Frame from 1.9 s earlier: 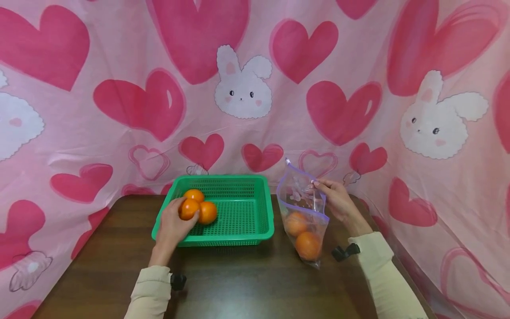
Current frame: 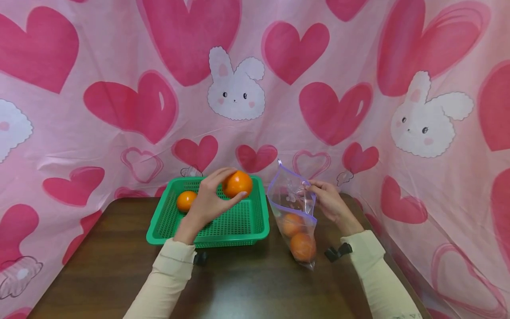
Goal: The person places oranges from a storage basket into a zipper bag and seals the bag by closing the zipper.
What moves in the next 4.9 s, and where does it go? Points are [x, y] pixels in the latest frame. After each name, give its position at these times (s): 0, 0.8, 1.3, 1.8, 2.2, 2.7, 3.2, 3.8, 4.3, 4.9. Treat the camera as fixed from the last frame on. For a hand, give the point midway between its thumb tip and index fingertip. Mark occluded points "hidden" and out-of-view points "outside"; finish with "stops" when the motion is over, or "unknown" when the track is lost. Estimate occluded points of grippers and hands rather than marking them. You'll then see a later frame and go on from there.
orange: [237, 185] [253, 182] [264, 182] [269, 185] [273, 190] [273, 191] [276, 194] [275, 193] [276, 212] [281, 223]
clear zipper bag with purple seal: [294, 218] [292, 218] [292, 218] [290, 216] [291, 217] [291, 217] [291, 216] [290, 215] [289, 216] [284, 214]
left hand: [241, 184] [257, 182] [269, 183] [276, 187] [280, 189] [281, 191] [284, 193] [282, 192] [280, 193] [249, 189]

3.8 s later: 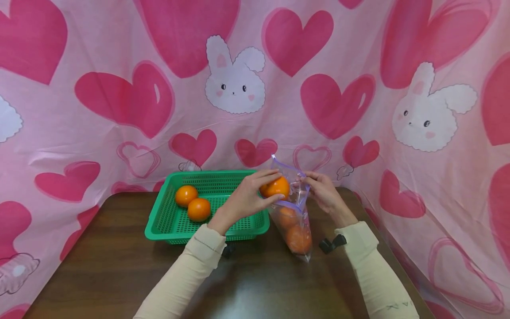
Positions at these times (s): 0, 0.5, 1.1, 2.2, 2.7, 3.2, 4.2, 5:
orange: [276, 189] [276, 208] [281, 218] stops
orange: [198, 209] [198, 209] [198, 209] [198, 209] [199, 207] [202, 207] [204, 213] [210, 206]
left hand: [283, 188] [281, 189] [249, 185] [217, 198] [209, 205] [207, 207] [207, 213] [214, 204]

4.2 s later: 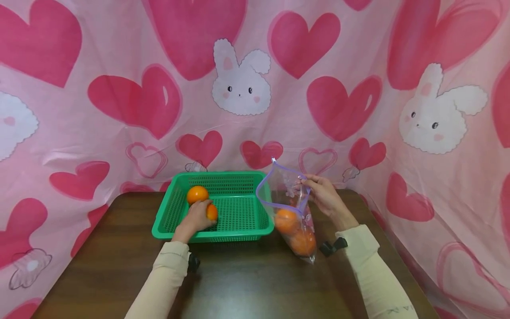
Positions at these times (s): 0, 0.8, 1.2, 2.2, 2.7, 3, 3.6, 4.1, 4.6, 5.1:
orange: [209, 213] [215, 205] [220, 201] [229, 189] [234, 186] [239, 183] [251, 179] [259, 181] [264, 184] [268, 186]
left hand: [212, 213] [219, 204] [224, 200] [234, 187] [238, 184] [242, 182] [253, 178] [261, 180] [267, 184] [270, 186]

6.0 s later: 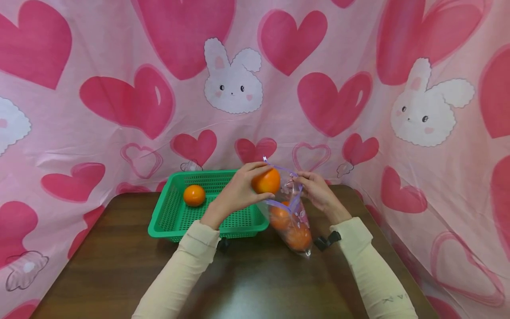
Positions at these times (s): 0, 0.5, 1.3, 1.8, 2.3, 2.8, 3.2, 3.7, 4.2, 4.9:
orange: [266, 182] [270, 182] [271, 190] [273, 203] [272, 208] [273, 208] [276, 210] stops
left hand: [274, 183] [277, 184] [277, 182] [260, 178] [235, 179] [214, 180] [203, 187] [200, 195] [197, 204] [197, 204]

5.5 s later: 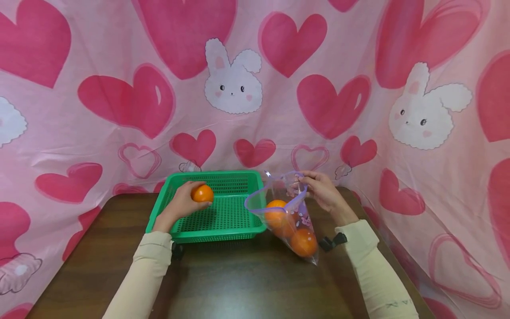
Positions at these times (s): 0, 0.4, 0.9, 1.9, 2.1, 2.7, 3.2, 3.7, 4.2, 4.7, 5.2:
orange: [277, 214] [277, 214] [279, 217] [281, 221] [281, 221] [281, 221] [281, 221] [281, 222] [281, 222] [284, 232] [287, 232]
orange: [202, 195] [210, 190] [219, 184] [248, 186] [250, 187] [255, 188] [261, 190] [266, 193] [270, 193] [270, 209] [278, 204]
left hand: [206, 195] [215, 188] [224, 184] [251, 186] [253, 187] [258, 190] [264, 193] [270, 196] [273, 196] [271, 191] [263, 184]

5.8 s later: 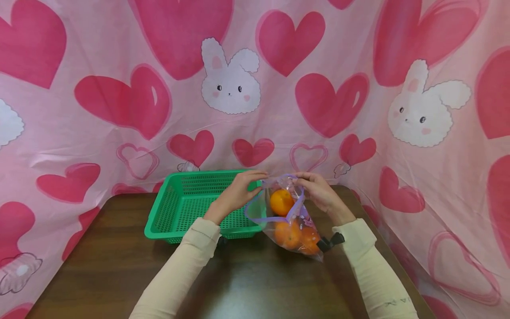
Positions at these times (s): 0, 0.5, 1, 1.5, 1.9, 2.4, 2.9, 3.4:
orange: [288, 234] [290, 237] [292, 242] [298, 235] [310, 225] [321, 214] stops
orange: [280, 202] [281, 203] [281, 205] [281, 204] [277, 205] [280, 210] [281, 217] [281, 217]
clear zipper bag with purple seal: [287, 217] [287, 218] [285, 218] [293, 218] [296, 212] [304, 206] [301, 212] [302, 210]
right hand: [292, 180] [293, 182] [291, 215] [308, 210] [322, 202] [340, 182] [336, 179] [341, 175]

